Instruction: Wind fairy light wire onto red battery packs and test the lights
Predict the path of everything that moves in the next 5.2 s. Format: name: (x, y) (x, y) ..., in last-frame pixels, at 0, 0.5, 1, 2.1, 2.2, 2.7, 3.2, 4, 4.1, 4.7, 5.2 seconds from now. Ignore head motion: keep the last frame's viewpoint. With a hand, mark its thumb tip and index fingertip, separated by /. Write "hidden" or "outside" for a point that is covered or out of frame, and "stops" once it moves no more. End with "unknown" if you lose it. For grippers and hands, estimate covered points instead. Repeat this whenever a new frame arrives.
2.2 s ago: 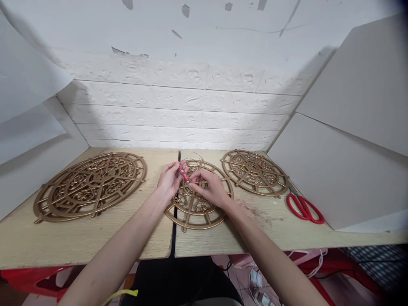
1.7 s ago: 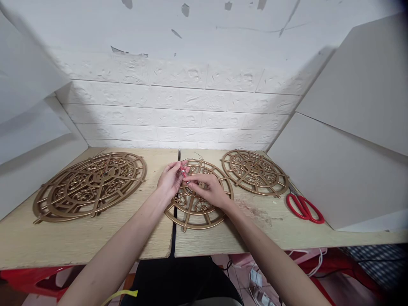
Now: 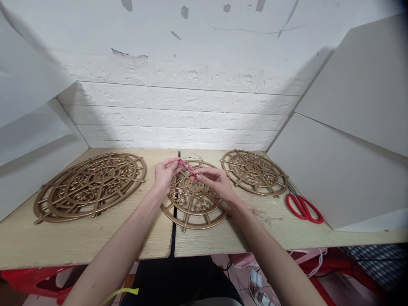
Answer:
red battery: (189, 168) (188, 168) (186, 173) (185, 171) (186, 171) (187, 170) (190, 172) (194, 170) (196, 170) (199, 167) (200, 166)
thin fairy light wire: (193, 176) (192, 176) (191, 176) (192, 176) (192, 177) (192, 177) (194, 178) (196, 176) (198, 176) (199, 173) (200, 172)
left hand: (180, 162)/(180, 159) (179, 161)/(181, 160) (185, 161)/(184, 159) (181, 161)/(182, 158) (181, 162)/(182, 158) (182, 162)/(182, 159) (183, 163)/(186, 157) (187, 167)/(191, 159) (187, 168)/(192, 159) (188, 166)/(188, 157) (189, 167)/(192, 159)
right hand: (198, 178)/(193, 173) (196, 178)/(191, 173) (189, 190)/(183, 188) (193, 187)/(187, 185) (194, 187)/(187, 184) (195, 185)/(188, 182) (194, 185)/(191, 181) (202, 176)/(200, 173) (205, 174)/(202, 170) (212, 167)/(210, 165) (212, 166)/(209, 165)

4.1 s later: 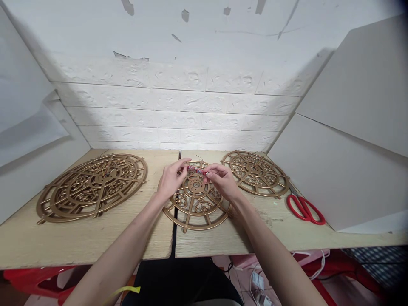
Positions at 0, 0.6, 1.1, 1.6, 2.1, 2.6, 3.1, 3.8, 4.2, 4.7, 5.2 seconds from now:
red battery: (197, 171) (200, 168) (201, 167) (200, 168) (195, 171) (184, 176) (183, 172) (190, 173) (181, 170) hidden hidden
thin fairy light wire: (198, 177) (200, 173) (201, 173) (200, 174) (197, 175) (194, 179) (199, 171) (200, 176) (195, 176) (210, 168) (207, 168)
left hand: (187, 169)/(193, 160) (188, 166)/(189, 158) (190, 168)/(192, 160) (189, 169)/(194, 163) (190, 164)/(188, 158) (185, 164)/(185, 159) (192, 169)/(195, 170) (198, 182)/(197, 185) (189, 167)/(189, 170) (180, 171)/(177, 162) (174, 164)/(168, 149)
right hand: (206, 174)/(203, 171) (212, 168)/(211, 166) (212, 167)/(210, 166) (210, 171)/(208, 169) (200, 179)/(199, 176) (192, 186)/(190, 167) (203, 175)/(201, 179) (205, 179)/(199, 180) (195, 185)/(197, 188) (210, 168)/(210, 171) (219, 169)/(210, 162)

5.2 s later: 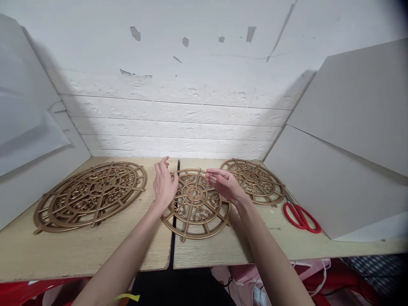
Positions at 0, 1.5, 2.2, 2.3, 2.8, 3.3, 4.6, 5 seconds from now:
red battery: hidden (189, 179) (179, 174) (178, 173) (182, 169) (190, 175) (193, 193) (194, 195)
thin fairy light wire: (205, 177) (211, 177) (204, 179) (202, 181) (197, 183) stops
left hand: (174, 172)/(167, 158) (190, 188)/(197, 191) (184, 182)/(186, 173) (182, 179)/(184, 169) (182, 173)/(185, 157) (194, 177)/(195, 175) (200, 183)/(201, 179) (200, 182)/(195, 179)
right hand: (216, 177)/(208, 171) (217, 168)/(216, 165) (209, 173)/(207, 171) (206, 176)/(205, 173) (200, 185)/(197, 183) (202, 179)/(201, 178) stops

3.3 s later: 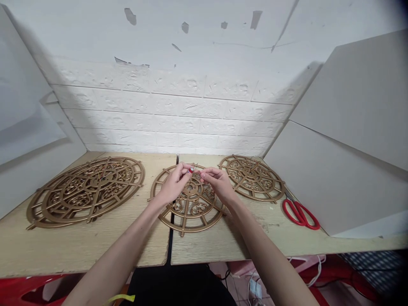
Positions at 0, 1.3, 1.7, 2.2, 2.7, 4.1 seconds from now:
red battery: (189, 171) (191, 189) (193, 191) (192, 188) (186, 180) (182, 182)
thin fairy light wire: (198, 173) (199, 176) (197, 176) (198, 174) (209, 172) (187, 188)
left hand: (192, 172)/(194, 170) (199, 179)/(200, 175) (198, 178)/(194, 175) (197, 174)/(191, 173) (183, 168)/(177, 166) (183, 169)/(179, 168)
right hand: (201, 174)/(200, 174) (201, 175)/(199, 173) (201, 177)/(199, 173) (201, 175)/(201, 177) (218, 164)/(217, 164) (184, 192)/(189, 193)

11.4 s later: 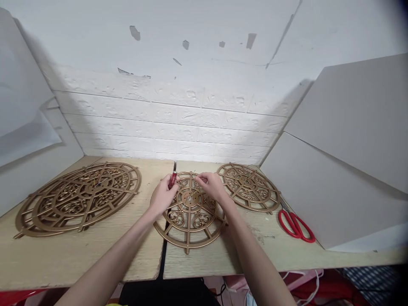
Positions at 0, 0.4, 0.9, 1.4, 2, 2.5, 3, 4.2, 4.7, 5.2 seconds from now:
red battery: (173, 179) (184, 194) (186, 192) (177, 184) (175, 182) (182, 184) (183, 186) (182, 190) (173, 201) (175, 198)
thin fairy light wire: (193, 182) (194, 194) (193, 191) (187, 188) (188, 186) (188, 186) (188, 186) (187, 189) (184, 197) (180, 203)
left hand: (178, 183)/(179, 180) (185, 198)/(188, 194) (188, 195)/(187, 197) (186, 187)/(184, 186) (185, 183)/(184, 179) (185, 186)/(187, 184) (187, 188)/(188, 183) (185, 190)/(188, 186) (181, 186)/(180, 185) (179, 184)/(176, 185)
right hand: (197, 179)/(195, 181) (201, 192)/(194, 198) (199, 189)/(191, 192) (186, 190)/(185, 191) (188, 186)/(188, 188) (188, 186)/(188, 185) (190, 185)/(186, 183) (188, 188)/(184, 187) (189, 203)/(183, 205) (181, 207)/(179, 209)

